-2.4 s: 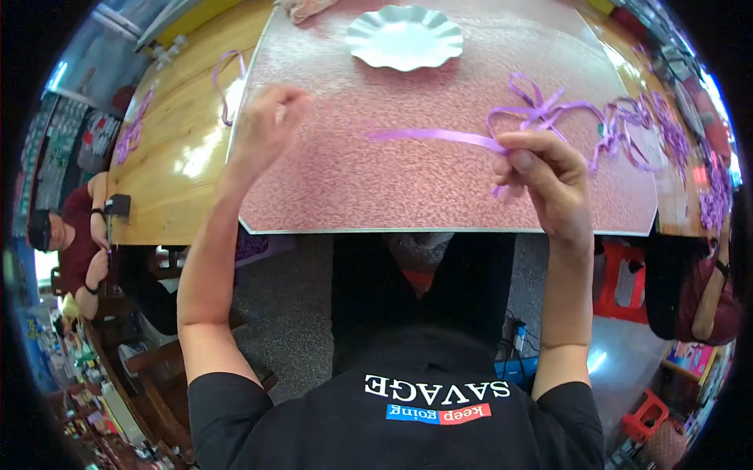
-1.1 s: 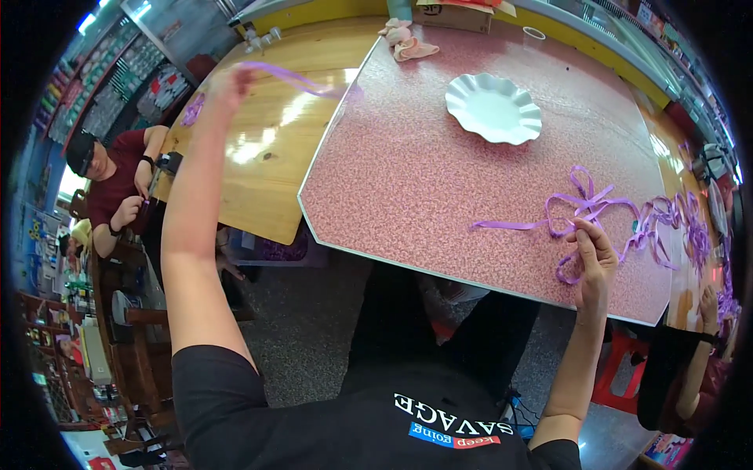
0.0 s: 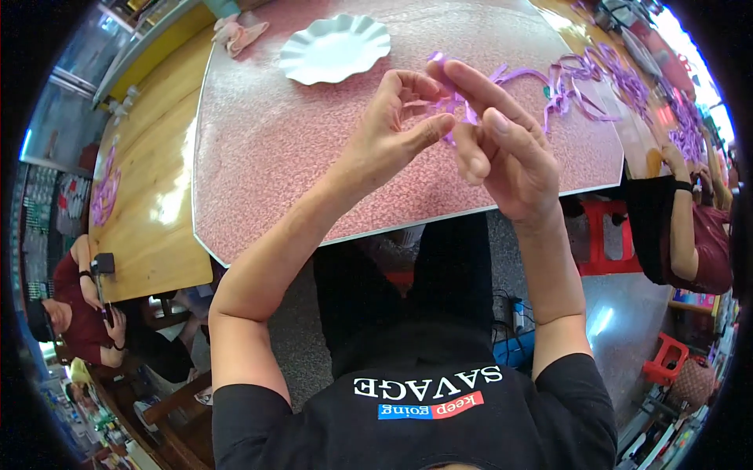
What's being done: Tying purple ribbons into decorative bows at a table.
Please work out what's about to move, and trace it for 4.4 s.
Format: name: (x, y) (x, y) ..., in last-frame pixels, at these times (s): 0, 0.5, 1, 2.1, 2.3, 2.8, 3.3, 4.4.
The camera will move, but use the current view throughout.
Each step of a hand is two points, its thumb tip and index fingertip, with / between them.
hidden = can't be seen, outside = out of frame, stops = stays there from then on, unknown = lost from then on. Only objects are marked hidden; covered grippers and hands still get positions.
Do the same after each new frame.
purple satin ribbon: (453, 103) (497, 84) (420, 134) (481, 123) (482, 123) (480, 125) (454, 127) (438, 149)
left hand: (454, 114)/(442, 96) (387, 110)/(399, 125) (308, 141)/(309, 154) (383, 114)/(388, 107) (383, 114)/(388, 108) (383, 119)/(391, 114) (380, 117)/(391, 113) (365, 89)/(375, 79)
right hand: (498, 107)/(453, 66) (617, 121)/(583, 70) (571, 125)/(565, 117) (412, 133)/(413, 124) (413, 133)/(414, 124) (418, 131)/(416, 123) (424, 119)/(426, 114) (406, 103)/(406, 101)

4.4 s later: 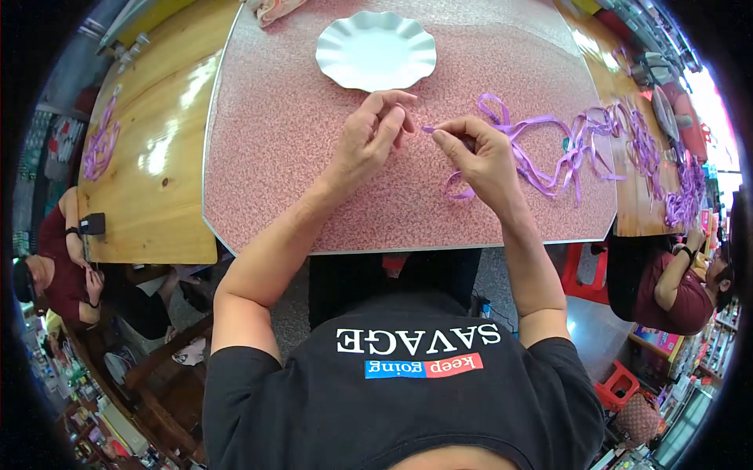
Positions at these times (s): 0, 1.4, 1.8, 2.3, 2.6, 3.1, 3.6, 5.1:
purple satin ribbon: (456, 188) (458, 187) (459, 189) (454, 190) (461, 187) (438, 190) (439, 189) (431, 182)
left hand: (403, 114)/(414, 103) (428, 133)/(429, 144) (424, 149)/(422, 149) (420, 142)/(423, 134) (408, 147)/(404, 143) (413, 144)/(413, 138) (417, 148)/(417, 142) (420, 143)/(416, 113)
right hand: (438, 137)/(438, 133) (439, 141)/(439, 133) (458, 138)/(448, 132) (439, 141)/(433, 141) (450, 140)/(444, 137) (429, 134)/(420, 142) (431, 134)/(423, 138) (434, 139)/(429, 136)

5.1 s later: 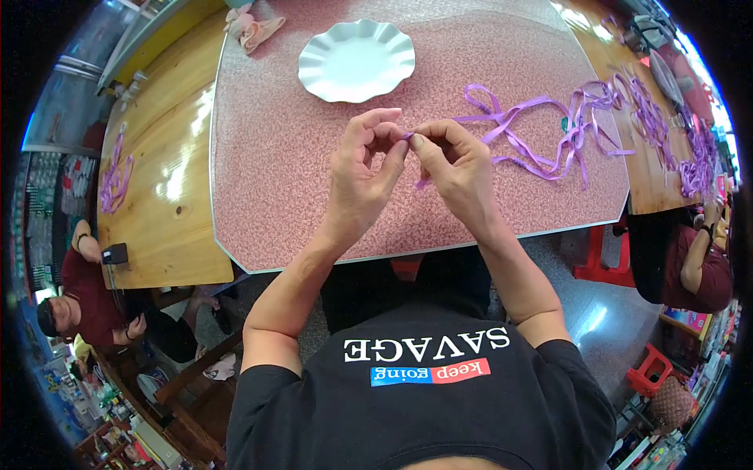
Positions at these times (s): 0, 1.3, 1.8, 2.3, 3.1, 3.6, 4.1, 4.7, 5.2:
purple satin ribbon: (421, 182) (442, 188) (444, 190) (445, 190) (443, 199) (446, 196) (425, 201) (433, 190) (429, 195)
left hand: (405, 145)/(395, 115) (401, 145)/(397, 139) (406, 145)/(404, 143) (406, 146)/(405, 144) (407, 151)/(407, 146) (408, 152)/(408, 148) (410, 152)/(407, 151) stops
right hand: (418, 138)/(414, 136) (417, 147)/(415, 139) (418, 152)/(415, 142) (418, 148)/(417, 144) (423, 152)/(423, 147) stops

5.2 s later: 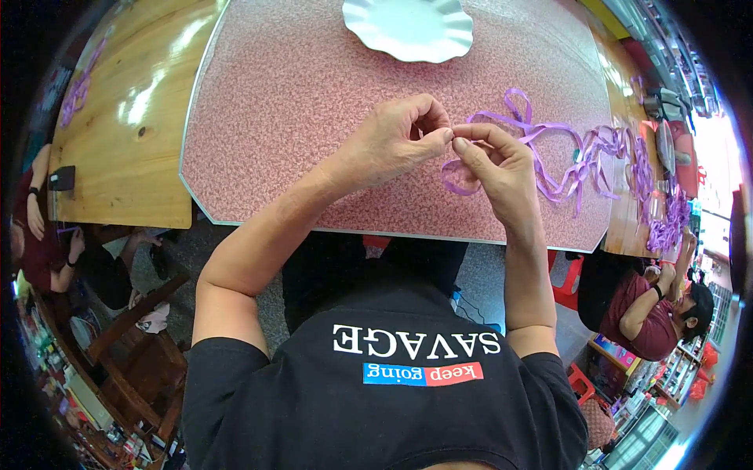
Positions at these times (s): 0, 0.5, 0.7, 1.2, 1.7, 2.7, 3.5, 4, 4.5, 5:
purple satin ribbon: (451, 181) (456, 188) (454, 188) (459, 195) (495, 169) (501, 167) (472, 163) (452, 201) (462, 139) (446, 136)
left hand: (450, 136)/(443, 133) (446, 126)/(440, 128) (444, 112)/(445, 115) (433, 159)/(431, 151) (395, 172)/(376, 182) (393, 152)/(389, 164) (384, 121)/(385, 102) (436, 198)/(459, 192) (237, 65)/(239, 66) (228, 29)/(217, 16)
right hand: (457, 140)/(451, 134) (463, 133)/(457, 128) (465, 135)/(459, 133) (450, 162)/(445, 164) (413, 182)/(415, 176) (427, 168)/(430, 165) (528, 182)/(533, 174) (464, 217)/(458, 210) (572, 216)/(569, 217) (584, 215)/(581, 221)

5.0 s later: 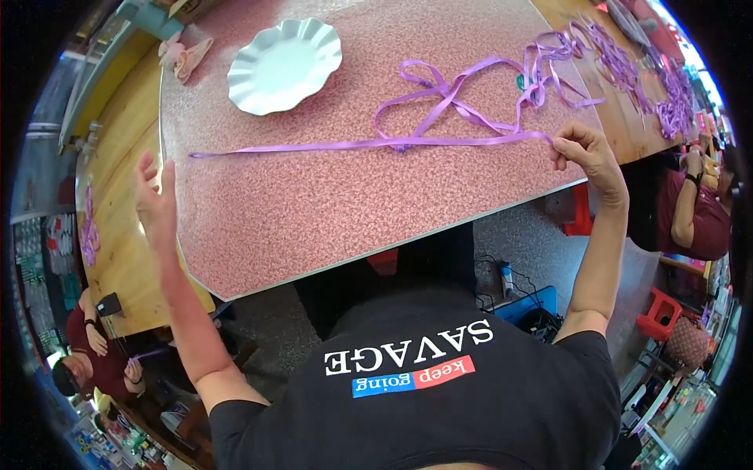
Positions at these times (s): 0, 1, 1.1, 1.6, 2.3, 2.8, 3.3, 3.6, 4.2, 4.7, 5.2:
purple satin ribbon: (376, 143) (408, 119) (411, 127) (373, 129) (419, 178) (392, 182) (396, 181) (395, 181) (394, 180) (391, 181) (381, 180)
left hand: (164, 161)/(152, 154) (273, 109)/(295, 94) (223, 129)/(241, 113) (173, 158)/(180, 141) (385, 155)/(399, 144) (370, 147)/(372, 141) (367, 144)/(370, 137) (373, 148)/(374, 139) (375, 155)/(371, 147) (374, 150)/(368, 147) (374, 135)/(374, 125)
right hand: (556, 143)/(558, 150) (604, 173)/(597, 166) (620, 179)/(613, 172) (633, 176)/(631, 160) (422, 131)/(400, 117) (398, 144)/(386, 128) (402, 140)/(388, 122) (398, 141)/(389, 128) (395, 139)/(388, 127) (390, 139)/(386, 127) (397, 139)/(391, 120)

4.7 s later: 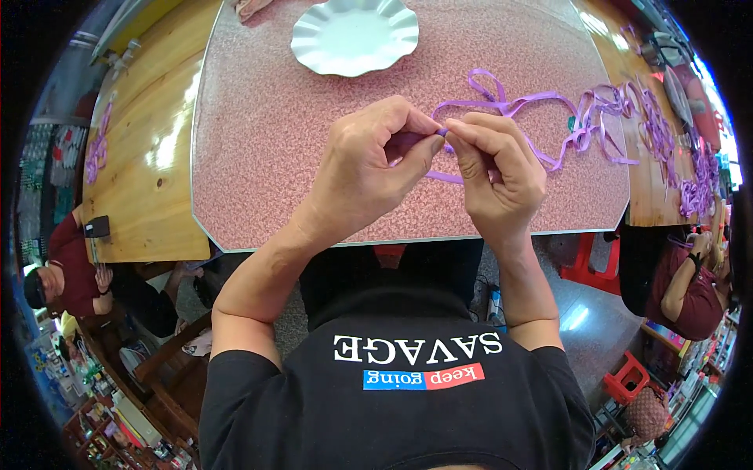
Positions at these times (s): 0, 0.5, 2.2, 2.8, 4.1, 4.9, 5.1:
purple satin ribbon: (444, 176) (437, 173) (443, 171) (438, 169) (441, 169) (429, 167) (438, 169)
left hand: (435, 142)/(431, 136) (445, 127)/(447, 117) (444, 119)/(440, 125) (442, 121)/(437, 132) (440, 122)/(442, 141) (423, 114)/(439, 140) (433, 118)/(431, 134)
right hand: (455, 136)/(456, 123) (464, 138)/(463, 119) (460, 133)/(458, 117) (463, 135)/(453, 125) (450, 137)/(453, 127) (444, 135)/(438, 123) (449, 133)/(450, 121)

